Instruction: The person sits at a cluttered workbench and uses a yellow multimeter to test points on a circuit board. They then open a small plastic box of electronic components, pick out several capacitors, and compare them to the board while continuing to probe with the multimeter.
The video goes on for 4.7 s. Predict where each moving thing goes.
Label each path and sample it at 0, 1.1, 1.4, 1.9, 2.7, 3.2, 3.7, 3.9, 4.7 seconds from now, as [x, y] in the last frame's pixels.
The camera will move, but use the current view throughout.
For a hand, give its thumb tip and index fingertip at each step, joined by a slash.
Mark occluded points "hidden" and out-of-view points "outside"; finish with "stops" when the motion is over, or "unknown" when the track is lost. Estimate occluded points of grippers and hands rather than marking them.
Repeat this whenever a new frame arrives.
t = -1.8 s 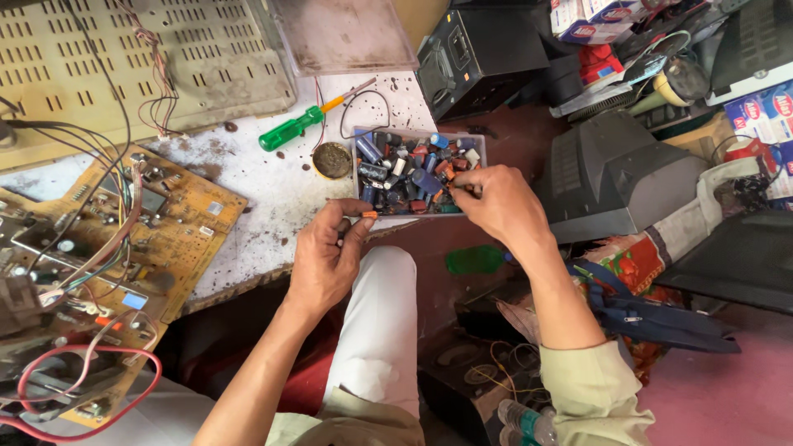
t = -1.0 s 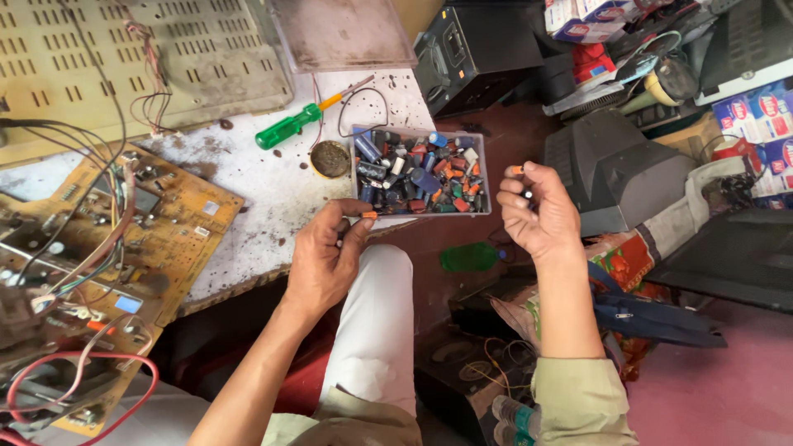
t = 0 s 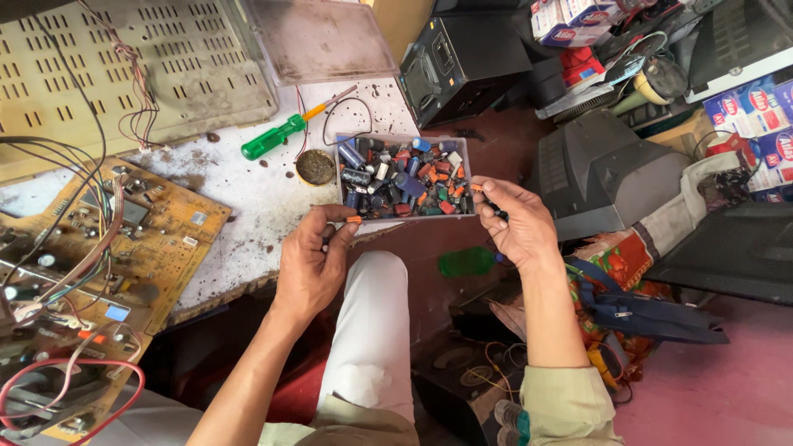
handful of small capacitors: [330, 233] [373, 288] [384, 302] [325, 270] [380, 285] [390, 306] [360, 320] [359, 323] [351, 324]
small black capacitor: hidden hidden hidden hidden [468, 197] [416, 286] hidden hidden hidden
left hand: [352, 227]/[349, 216] [380, 276]/[384, 289] [371, 270]/[391, 276] [315, 236]/[337, 248] [379, 248]/[413, 245] [390, 271]/[420, 268] [359, 286]/[392, 283] [356, 288]/[390, 287] [350, 290]/[382, 289]
right hand: [490, 186]/[478, 182] [364, 321]/[371, 321] [435, 288]/[416, 289] [468, 190]/[466, 176] [472, 206]/[477, 192] [424, 300]/[427, 279] [468, 203]/[467, 189] [455, 203]/[452, 193] [480, 172]/[481, 161]

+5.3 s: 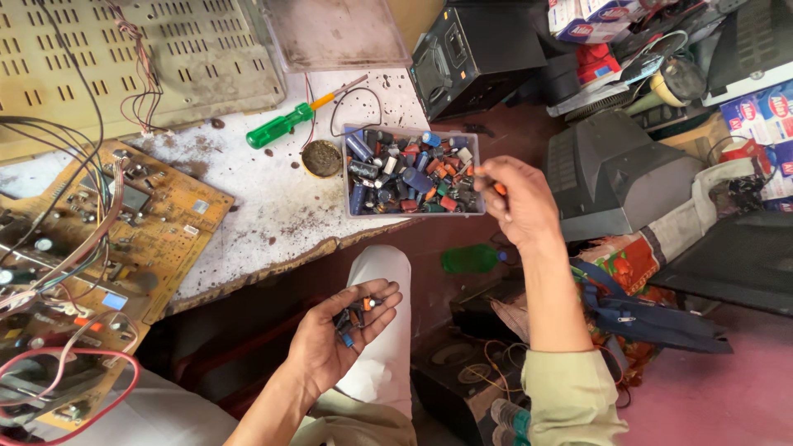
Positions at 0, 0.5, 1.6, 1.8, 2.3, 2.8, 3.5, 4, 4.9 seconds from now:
small orange capacitor: [499, 188] [495, 190] [520, 202] [523, 211] hidden hidden hidden hidden hidden
small orange capacitor: hidden hidden hidden hidden hidden hidden [468, 181] [466, 182] [497, 238]
left hand: [352, 288]/[384, 286] [351, 290]/[382, 290] [352, 294]/[384, 294] [356, 294]/[387, 296] [350, 291]/[382, 293] [354, 292]/[385, 293] [353, 296]/[385, 297] [355, 299]/[386, 300] [505, 135]/[492, 138]
right hand: [490, 166]/[482, 171] [500, 172]/[502, 180] [527, 182]/[527, 184] [545, 190]/[531, 195] [479, 184]/[483, 179] [452, 180]/[460, 173] [475, 184]/[471, 175] [472, 186]/[471, 177] [500, 238]/[501, 230]

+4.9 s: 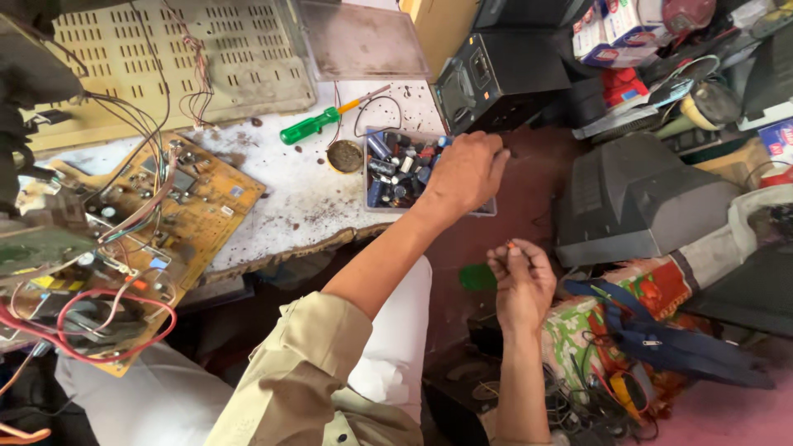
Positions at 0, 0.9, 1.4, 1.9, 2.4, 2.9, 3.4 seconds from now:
small orange capacitor: [512, 245] [428, 259] [383, 260] [329, 279] [292, 293] [250, 306] [280, 301]
left hand: [517, 141]/[505, 144] [420, 264]/[425, 250] [376, 260]/[378, 255] [321, 278]/[322, 277] [281, 293]/[283, 292] [239, 325]/[242, 308] [268, 318]/[273, 299]
right hand: [515, 245]/[516, 238] [436, 266]/[436, 258] [391, 264]/[392, 253] [337, 281]/[334, 272] [303, 291]/[297, 287] [260, 305]/[252, 296] [284, 305]/[280, 291]

